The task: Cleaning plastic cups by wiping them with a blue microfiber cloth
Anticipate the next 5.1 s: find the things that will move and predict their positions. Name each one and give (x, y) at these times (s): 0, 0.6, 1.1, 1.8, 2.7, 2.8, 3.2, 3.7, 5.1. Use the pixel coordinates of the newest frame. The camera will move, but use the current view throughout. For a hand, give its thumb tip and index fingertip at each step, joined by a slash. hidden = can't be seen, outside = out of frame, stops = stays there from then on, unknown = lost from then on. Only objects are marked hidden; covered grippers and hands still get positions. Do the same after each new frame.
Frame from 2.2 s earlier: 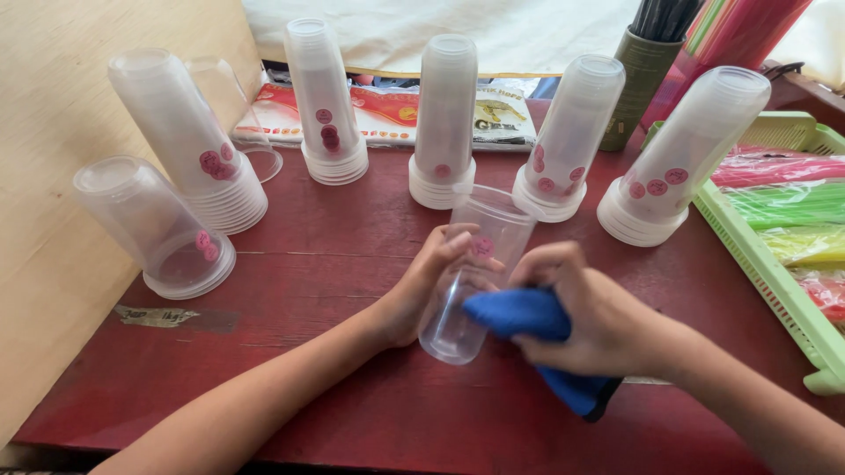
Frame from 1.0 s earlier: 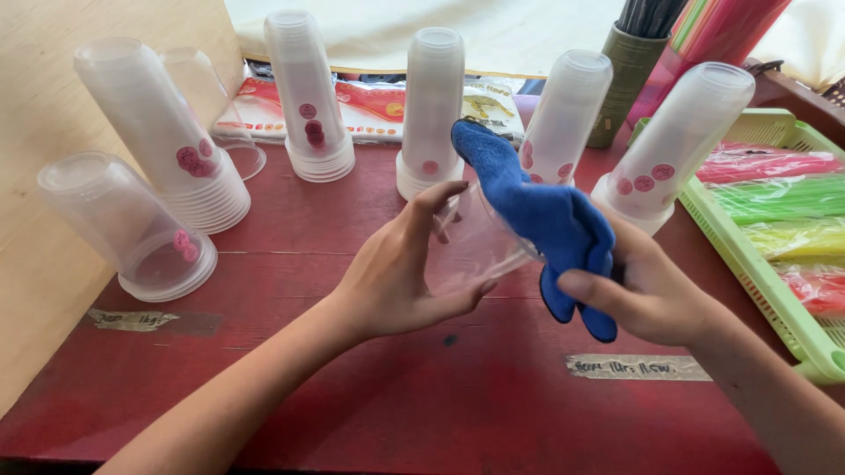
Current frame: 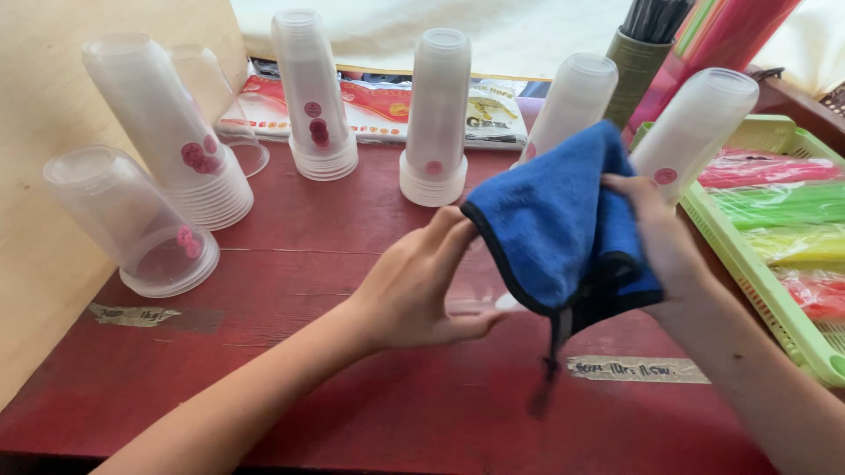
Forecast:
clear plastic cup with pink sticker: (465, 270) (469, 259) (466, 250) (464, 250) (461, 241) (462, 240) (445, 258) (480, 315) (512, 303)
blue microfiber cloth: (561, 231) (536, 233) (545, 227) (538, 238) (555, 237) (548, 238) (531, 279) (517, 330) (513, 315)
left hand: (497, 315)/(488, 219) (493, 298)/(481, 200) (488, 279)/(474, 189) (487, 276)/(477, 197) (483, 269)/(466, 184) (485, 270)/(468, 186) (492, 310)/(487, 207) (521, 311)/(551, 295) (438, 240)/(467, 233)
right hand: (604, 174)/(582, 167) (596, 241)/(549, 213) (600, 202)/(566, 201) (553, 250)/(536, 235) (702, 187)/(587, 180) (614, 210)/(561, 202) (558, 314)/(553, 332) (542, 394)/(480, 307) (526, 344)/(510, 303)

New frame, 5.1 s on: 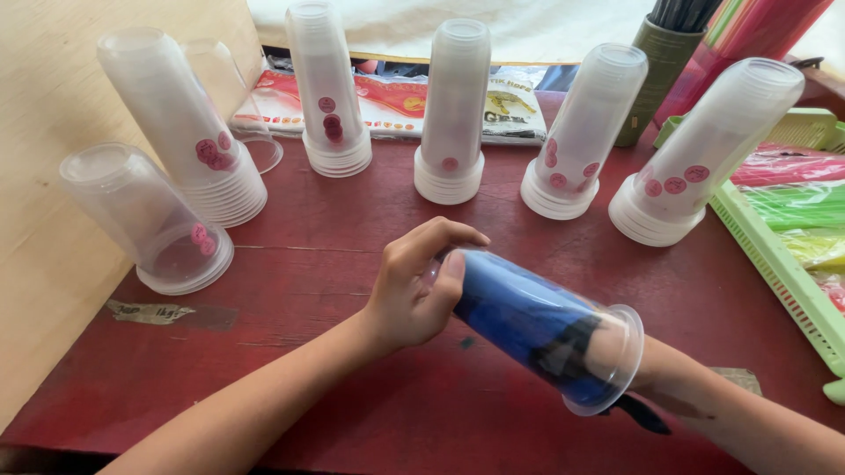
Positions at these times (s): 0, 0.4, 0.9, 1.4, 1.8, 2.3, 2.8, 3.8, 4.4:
clear plastic cup with pink sticker: (535, 321) (537, 305) (520, 305) (509, 303) (517, 295) (510, 301) (515, 292) (480, 284) (440, 233)
blue microfiber cloth: (531, 323) (534, 305) (513, 308) (499, 305) (511, 304) (513, 305) (523, 306) (537, 319) (579, 259)
left hand: (456, 252)/(486, 244) (491, 238)/(494, 239) (445, 229)/(478, 240) (472, 218)/(482, 238) (457, 214)/(472, 237) (460, 215)/(477, 235) (436, 225)/(473, 228) (431, 278)/(439, 218) (391, 197)/(400, 193)
right hand: (544, 354)/(528, 311) (525, 308)/(498, 269) (537, 318)/(507, 276) (567, 343)/(542, 308) (555, 354)/(528, 319) (556, 362)/(527, 325) (547, 350)/(505, 305) (560, 351)/(514, 325) (678, 199)/(573, 182)

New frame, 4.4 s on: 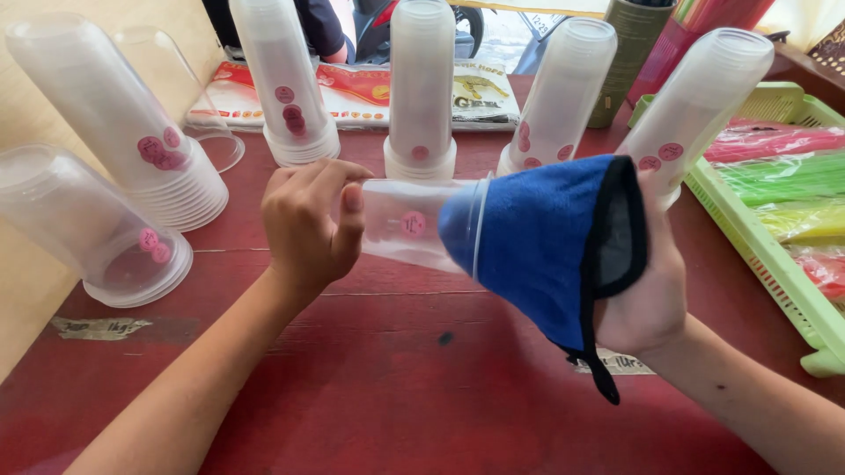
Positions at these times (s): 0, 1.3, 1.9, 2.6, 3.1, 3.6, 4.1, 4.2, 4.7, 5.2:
clear plastic cup with pink sticker: (409, 224) (467, 224) (493, 231) (476, 220) (415, 182) (418, 181) (405, 173) (393, 163) (430, 183) (465, 227)
blue microfiber cloth: (552, 244) (596, 186) (608, 174) (625, 159) (505, 254) (495, 275) (463, 296) stops
left hand: (352, 189)/(365, 184) (441, 217)/(432, 221) (493, 292)/(458, 237) (464, 237)/(472, 241) (391, 184)/(459, 202) (392, 186)/(450, 209) (384, 189)/(431, 197) (371, 184)/(428, 192) (457, 235)/(437, 204) (429, 193)/(447, 174)
right hand: (649, 177)/(543, 164) (594, 205)/(597, 164) (611, 197)/(608, 143) (631, 183)/(642, 151) (506, 252)/(475, 241) (531, 323)/(476, 256) (474, 338)/(446, 263) (471, 359)/(431, 293) (465, 317)/(461, 228) (531, 263)/(479, 218)

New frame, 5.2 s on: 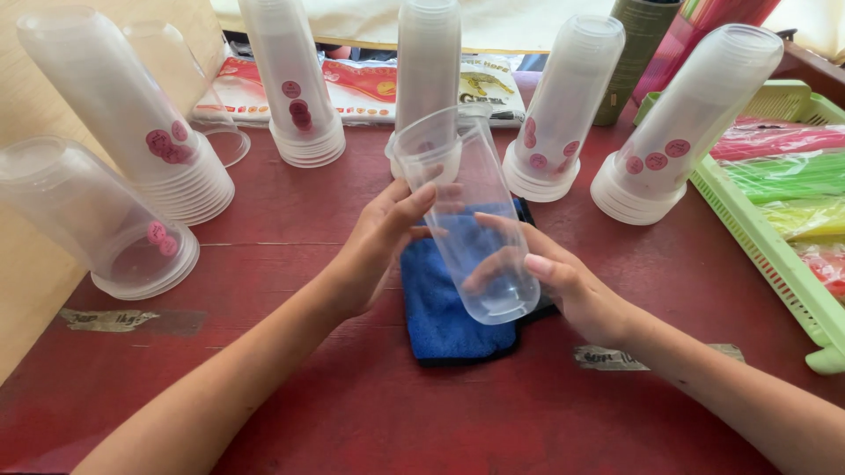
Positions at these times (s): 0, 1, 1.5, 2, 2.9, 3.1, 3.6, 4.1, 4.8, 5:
clear plastic cup with pink sticker: (469, 222) (397, 194) (395, 205) (406, 219) (433, 241) (433, 242) (434, 242) (421, 228) (417, 212) (409, 200)
blue microfiber cloth: (465, 288) (471, 278) (503, 325) (506, 327) (495, 345) (499, 328) (495, 345) (496, 351) (488, 351) (488, 351)
left hand: (433, 187)/(451, 169) (401, 158)/(390, 151) (411, 161)/(391, 166) (397, 159)/(401, 173) (434, 184)/(429, 187) (438, 188)/(431, 191) (433, 181)/(431, 191) (400, 166)/(418, 182) (379, 162)/(404, 161) (384, 164)/(374, 153)
right hand: (534, 257)/(482, 213) (460, 353)/(436, 292) (476, 302)/(462, 278) (485, 284)/(472, 248) (500, 273)/(468, 263) (510, 263)/(511, 230) (495, 274)/(468, 265) (484, 293)/(458, 288) (478, 301)/(476, 234) (473, 304)/(474, 242)

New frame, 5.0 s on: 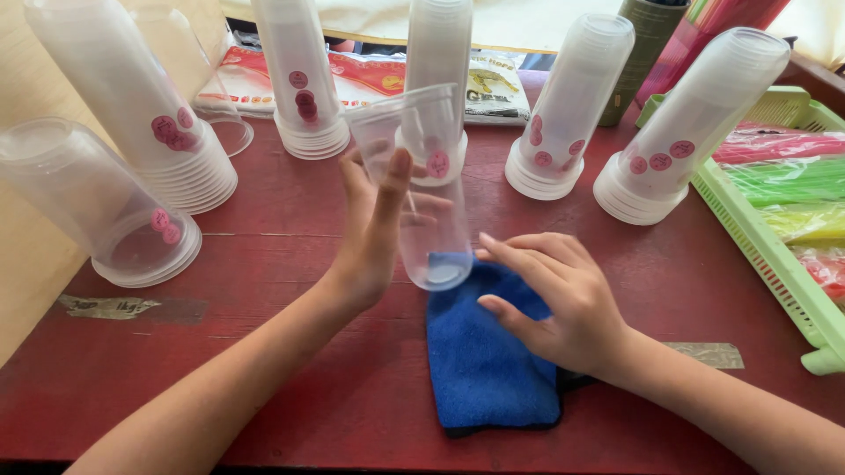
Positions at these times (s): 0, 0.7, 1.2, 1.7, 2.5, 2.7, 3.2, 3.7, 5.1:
clear plastic cup with pink sticker: (421, 193) (406, 177) (435, 162) (398, 2) outside (297, 35) (304, 63) stops
blue microfiber cloth: (495, 343) (493, 334) (513, 325) stops
left hand: (400, 156)/(385, 145) (423, 160)/(373, 129) (426, 177)/(397, 122) (367, 148)/(307, 102) (340, 133)/(254, 97) (343, 134)/(249, 92) (344, 136)/(261, 91) (349, 148)/(287, 105) (560, 201)/(538, 139)
right hand: (482, 298)/(485, 236) (470, 409)/(430, 295) (528, 212)/(522, 164) (458, 9)/outside outside outside (286, 23)/outside (311, 156)/(272, 97) (549, 193)/(567, 189)

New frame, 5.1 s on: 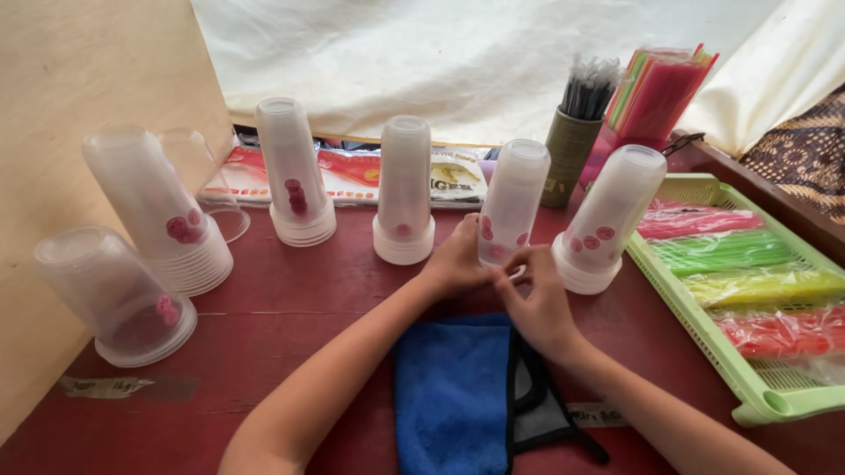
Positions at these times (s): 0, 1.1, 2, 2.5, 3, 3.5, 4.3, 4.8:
clear plastic cup: (511, 202) (507, 208) (564, 94) (555, 152) (513, 207) (508, 213) (388, 251) (362, 268)
stack of clear plastic cups: (508, 214) (501, 223) (506, 231) (509, 232) (505, 216) (501, 207) stops
left hand: (506, 276)/(485, 223) (507, 277)/(472, 220) (504, 282)/(476, 218) (512, 285)/(496, 229) (496, 258)/(463, 210) (468, 264)/(456, 196) (374, 292)/(362, 193) (327, 239)/(376, 251)
right hand: (492, 270)/(508, 266) (488, 234)/(503, 230) (524, 141)/(561, 102) (505, 242)/(542, 158) (490, 271)/(523, 197) (523, 259)/(538, 203) (442, 369)/(413, 316) (424, 415)/(395, 342)

